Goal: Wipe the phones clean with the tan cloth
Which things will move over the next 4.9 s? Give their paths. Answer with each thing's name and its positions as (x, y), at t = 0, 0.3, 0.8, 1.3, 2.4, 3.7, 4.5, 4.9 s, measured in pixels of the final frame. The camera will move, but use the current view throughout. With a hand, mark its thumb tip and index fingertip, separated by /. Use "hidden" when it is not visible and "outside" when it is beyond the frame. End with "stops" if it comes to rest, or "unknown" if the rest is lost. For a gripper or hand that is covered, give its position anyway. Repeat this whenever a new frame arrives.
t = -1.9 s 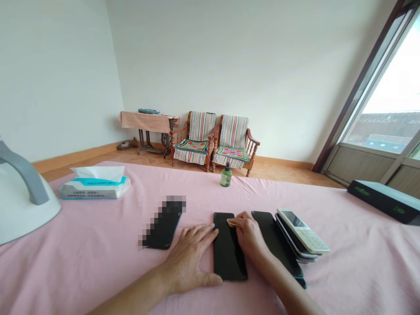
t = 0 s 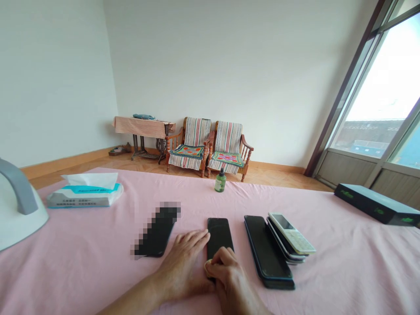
tan cloth: (208, 267) (224, 276) (228, 283) (224, 282) (210, 284) (228, 278) (214, 237) (212, 230)
right hand: (221, 280)/(209, 289) (239, 284)/(222, 291) (239, 285)/(223, 296) (235, 285)/(221, 299) (225, 289)/(211, 300) (241, 284)/(226, 288) (221, 240)/(214, 250) (216, 230)/(210, 240)

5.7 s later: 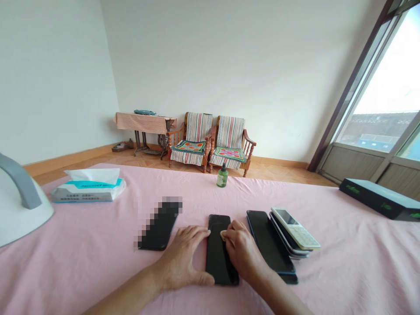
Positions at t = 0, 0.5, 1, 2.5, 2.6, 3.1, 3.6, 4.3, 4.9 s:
gold smartphone with black screen: (220, 249) (220, 249) (220, 249) (220, 249) (220, 249) (220, 249) (223, 246) (209, 222) (214, 235)
tan cloth: (224, 234) (227, 264) (224, 219) hidden hidden (224, 243) (232, 246) (232, 229) (240, 217)
left hand: (217, 290)/(213, 234) (216, 282)/(213, 235) (217, 283)/(214, 235) (210, 289)/(213, 235) (208, 290)/(214, 235) (214, 296)/(216, 239) (217, 293)/(223, 251) (200, 242)/(200, 249) (199, 247)/(193, 258)
right hand: (231, 236)/(223, 246) (235, 269)/(224, 275) (228, 218)/(223, 226) (215, 266)/(203, 273) (216, 271)/(205, 278) (233, 243)/(222, 248) (227, 237)/(223, 241) (235, 228)/(229, 229) (244, 218)/(238, 215)

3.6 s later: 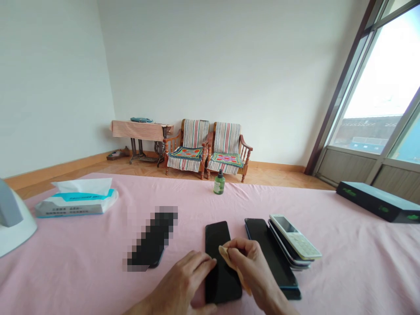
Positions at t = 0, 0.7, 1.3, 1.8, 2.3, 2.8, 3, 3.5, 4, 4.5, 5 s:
gold smartphone with black screen: (220, 261) (205, 234) (211, 249) (208, 248) (209, 247) (208, 248) (207, 249) (207, 249) (207, 248) (209, 255) (207, 251)
tan cloth: (230, 260) (230, 241) (238, 227) (234, 227) (228, 231) (224, 233) (220, 239) (220, 238) (221, 238) (229, 233) (233, 232)
left hand: outside/(220, 266) (195, 257)/(196, 265) (194, 263)/(188, 277) (194, 264)/(189, 277) (194, 262)/(189, 275) (194, 263)/(190, 275) (195, 263)/(191, 275) (194, 263)/(190, 274) (193, 257)/(187, 270) (195, 264)/(187, 274) (195, 261)/(193, 268)
right hand: (224, 250)/(221, 255) (232, 240)/(226, 241) (242, 228)/(236, 225) (238, 233)/(230, 229) (234, 237)/(223, 233) (230, 242)/(218, 236) (228, 244)/(217, 242) (227, 245)/(216, 241) (228, 243)/(218, 240) (232, 236)/(226, 237) (238, 232)/(231, 229)

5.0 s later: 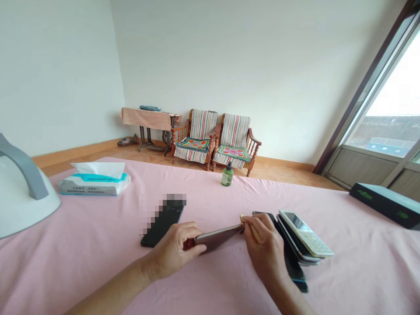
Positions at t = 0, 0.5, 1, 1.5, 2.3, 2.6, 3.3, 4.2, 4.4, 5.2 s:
gold smartphone with black screen: (217, 238) (222, 233) (222, 233) (218, 234) (217, 234) (217, 235) (208, 245) stops
tan cloth: (242, 222) (208, 231) (216, 228) (222, 226) (241, 215) (234, 220) (235, 237) (244, 259) (240, 244) (243, 259)
left hand: (204, 246)/(202, 252) (209, 246)/(205, 251) (209, 246)/(206, 251) (208, 244)/(200, 253) (206, 238)/(193, 251) (205, 239)/(193, 252) (203, 236)/(195, 250) (204, 236)/(195, 249) (204, 236)/(196, 251) (204, 232)/(194, 247)
right hand: (247, 223)/(241, 220) (212, 243)/(200, 238) (220, 241)/(209, 228) (227, 236)/(217, 226) (246, 218)/(239, 216) (240, 223)/(231, 219) (236, 222)/(232, 223) (240, 233)/(235, 239) (239, 222)/(231, 224) (239, 236)/(235, 243)

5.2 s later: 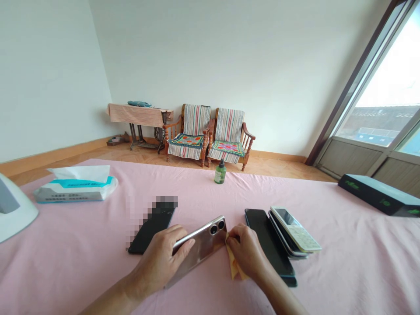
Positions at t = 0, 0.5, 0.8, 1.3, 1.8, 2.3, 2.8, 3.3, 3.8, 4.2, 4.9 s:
gold smartphone with black screen: (198, 250) (200, 234) (200, 237) (201, 236) (203, 240) (201, 238) (193, 231) (202, 229) (195, 228) (200, 234) (198, 229)
tan cloth: (234, 261) (234, 238) (231, 243) (218, 260) (227, 248) (218, 262) (208, 283) (222, 275) (222, 261) (221, 252) (213, 254)
left hand: (193, 237)/(184, 254) (191, 231)/(184, 244) (192, 231)/(186, 246) (195, 231)/(190, 243) (198, 235)/(193, 247) (196, 232)/(192, 244) (188, 224)/(186, 237) (192, 240)/(200, 219) (185, 235)/(194, 225) (187, 240)/(198, 232) (192, 239)/(200, 228)
right hand: (231, 237)/(226, 244) (233, 218)/(230, 215) (229, 220)/(224, 219) (211, 234)/(210, 237) (222, 225)/(220, 227) (215, 232)/(211, 235) (197, 249)/(199, 256) (211, 240)/(211, 256) unknown

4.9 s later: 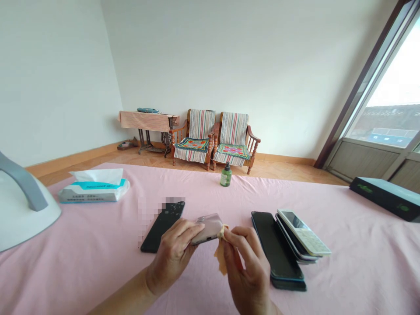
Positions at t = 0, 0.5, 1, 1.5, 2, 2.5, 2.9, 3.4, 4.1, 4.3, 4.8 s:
gold smartphone with black screen: (207, 228) (212, 230) (211, 231) (212, 232) (206, 230) (205, 230) (212, 247) (219, 260) (211, 254) stops
tan cloth: (222, 251) (210, 240) (204, 245) (202, 249) (220, 233) (223, 250) (236, 246) (230, 252) (214, 246) (213, 241) (210, 227)
left hand: (201, 237)/(208, 227) (207, 240)/(213, 230) (207, 242)/(211, 233) (208, 244)/(211, 235) (199, 236)/(205, 229) (199, 236)/(205, 228) (204, 253)/(211, 254) (215, 273)/(222, 270) (197, 249)/(210, 253) stops
right hand: (230, 242)/(221, 235) (215, 259)/(206, 241) (209, 265)/(200, 248) (207, 267)/(198, 251) (227, 247)/(218, 232) (230, 245)/(221, 232) (243, 234)/(236, 226) (231, 233)/(223, 235) (223, 247)/(214, 256) (220, 241)/(212, 249) (217, 229)/(209, 235)

